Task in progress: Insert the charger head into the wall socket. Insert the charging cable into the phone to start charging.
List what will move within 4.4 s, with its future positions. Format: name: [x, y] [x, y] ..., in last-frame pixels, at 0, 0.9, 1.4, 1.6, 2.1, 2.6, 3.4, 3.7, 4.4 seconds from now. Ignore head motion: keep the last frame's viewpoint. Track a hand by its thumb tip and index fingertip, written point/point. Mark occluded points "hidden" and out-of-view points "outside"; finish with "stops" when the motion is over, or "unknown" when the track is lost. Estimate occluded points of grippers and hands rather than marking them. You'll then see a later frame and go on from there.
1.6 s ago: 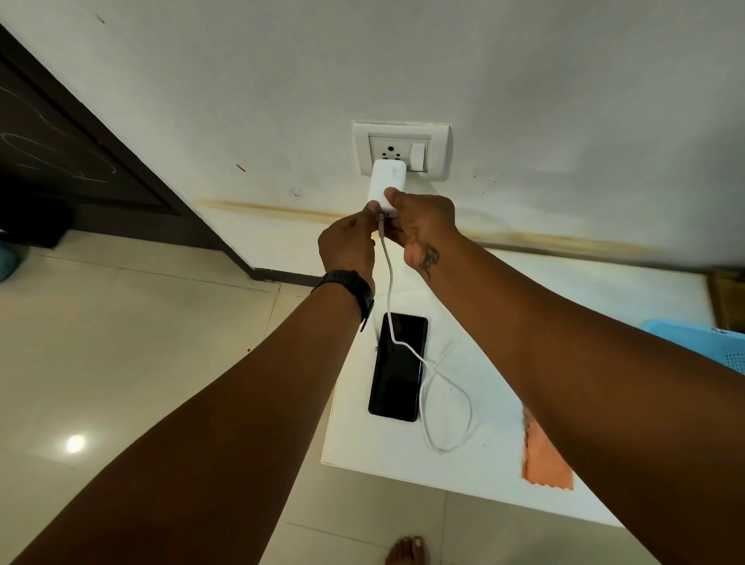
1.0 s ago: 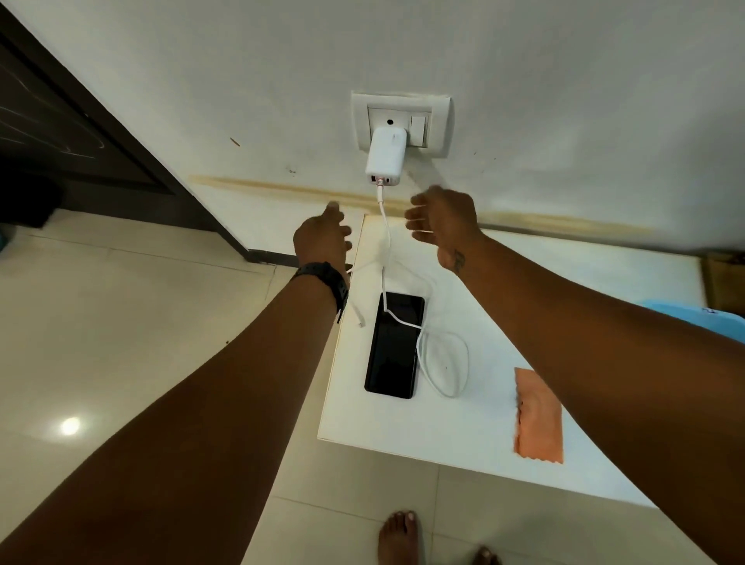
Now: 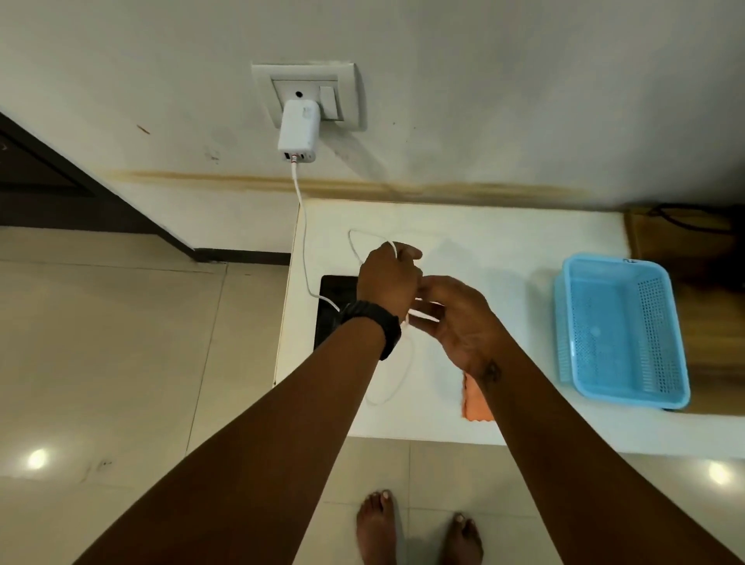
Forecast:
white charging cable: [320, 297] [274, 359] [280, 358] [277, 352] [278, 349] [276, 349] [277, 347] [277, 345] [273, 336]
black smartphone: [334, 303] [334, 303] [340, 327] [345, 320] [365, 289] [366, 283] [363, 281] [365, 284] [356, 309]
left hand: [404, 252]/[420, 256] [325, 363]/[304, 367] [364, 348]/[323, 335] [360, 337]/[350, 325] [341, 272]/[375, 276] [340, 265]/[378, 269] [329, 268]/[369, 268] [331, 274]/[371, 273] [328, 298]/[349, 301]
right hand: [421, 291]/[414, 286] [440, 342]/[435, 343] [406, 375]/[400, 378] [406, 376]/[398, 382] [383, 362]/[374, 365] [380, 349]/[380, 358] [380, 347]/[378, 363] [384, 349]/[382, 364] [388, 337]/[381, 336]

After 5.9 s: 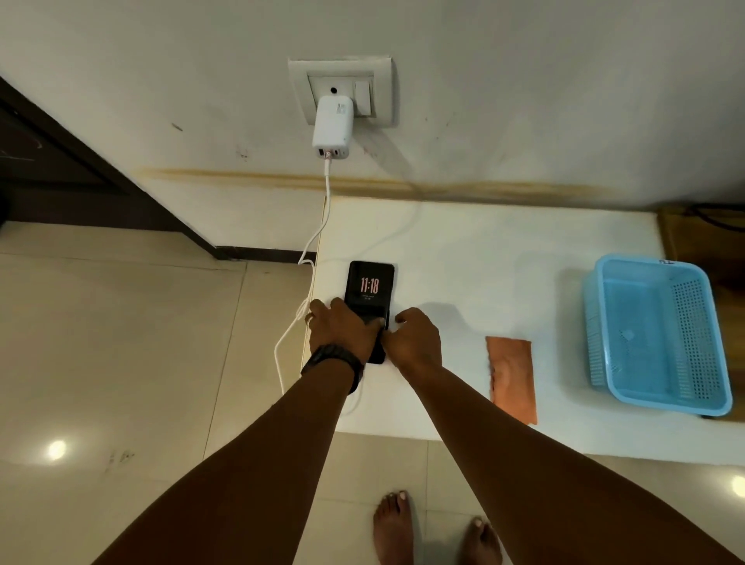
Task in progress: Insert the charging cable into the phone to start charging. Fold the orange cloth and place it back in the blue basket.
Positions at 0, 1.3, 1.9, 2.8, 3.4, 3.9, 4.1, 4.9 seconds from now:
orange cloth: [512, 377] [512, 377] [512, 377] [512, 377] [524, 371] [517, 377] [519, 380] [548, 373]
left hand: [381, 318]/[344, 310] [392, 342]/[336, 304] [392, 342]/[337, 303] [494, 384]/[473, 339] [523, 398]/[491, 368] [505, 385]/[484, 373] [500, 376]/[480, 367] [551, 333]/[549, 333]
right hand: [384, 327]/[396, 321] [365, 105]/[377, 133] [375, 121]/[387, 151] [496, 363]/[493, 380] [528, 382]/[525, 390] [533, 383]/[544, 378] [528, 390]/[537, 382] [560, 375]/[558, 373]

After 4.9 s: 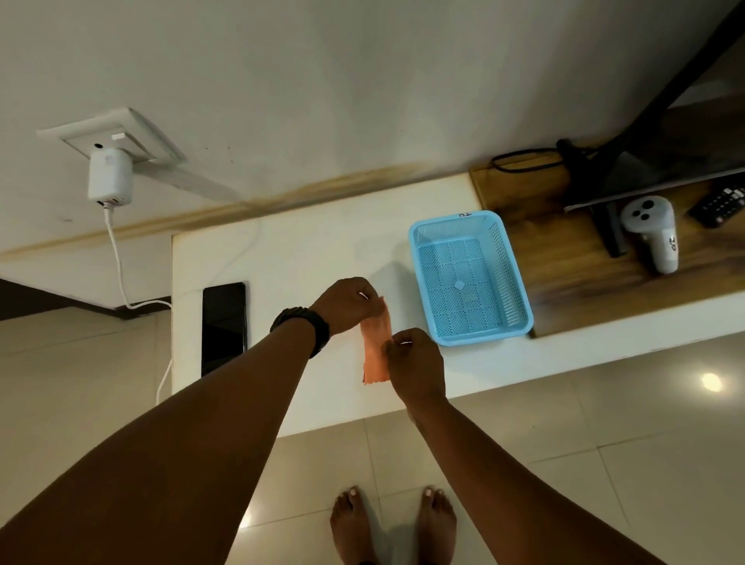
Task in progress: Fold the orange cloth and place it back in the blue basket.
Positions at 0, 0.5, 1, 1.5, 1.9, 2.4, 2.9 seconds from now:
orange cloth: [376, 341] [460, 286] [460, 283] [457, 288] stops
left hand: [380, 304]/[375, 305] [456, 249]/[467, 244] [455, 238]/[459, 239] [451, 247]/[450, 251] [454, 236]/[462, 225] [427, 291]/[419, 279] [428, 290]/[418, 279]
right hand: [390, 339]/[393, 338] [481, 303]/[472, 292] [490, 292]/[483, 283] [470, 285]/[478, 287] [462, 297]/[473, 288] [514, 273]/[513, 270] [511, 272]/[512, 272]

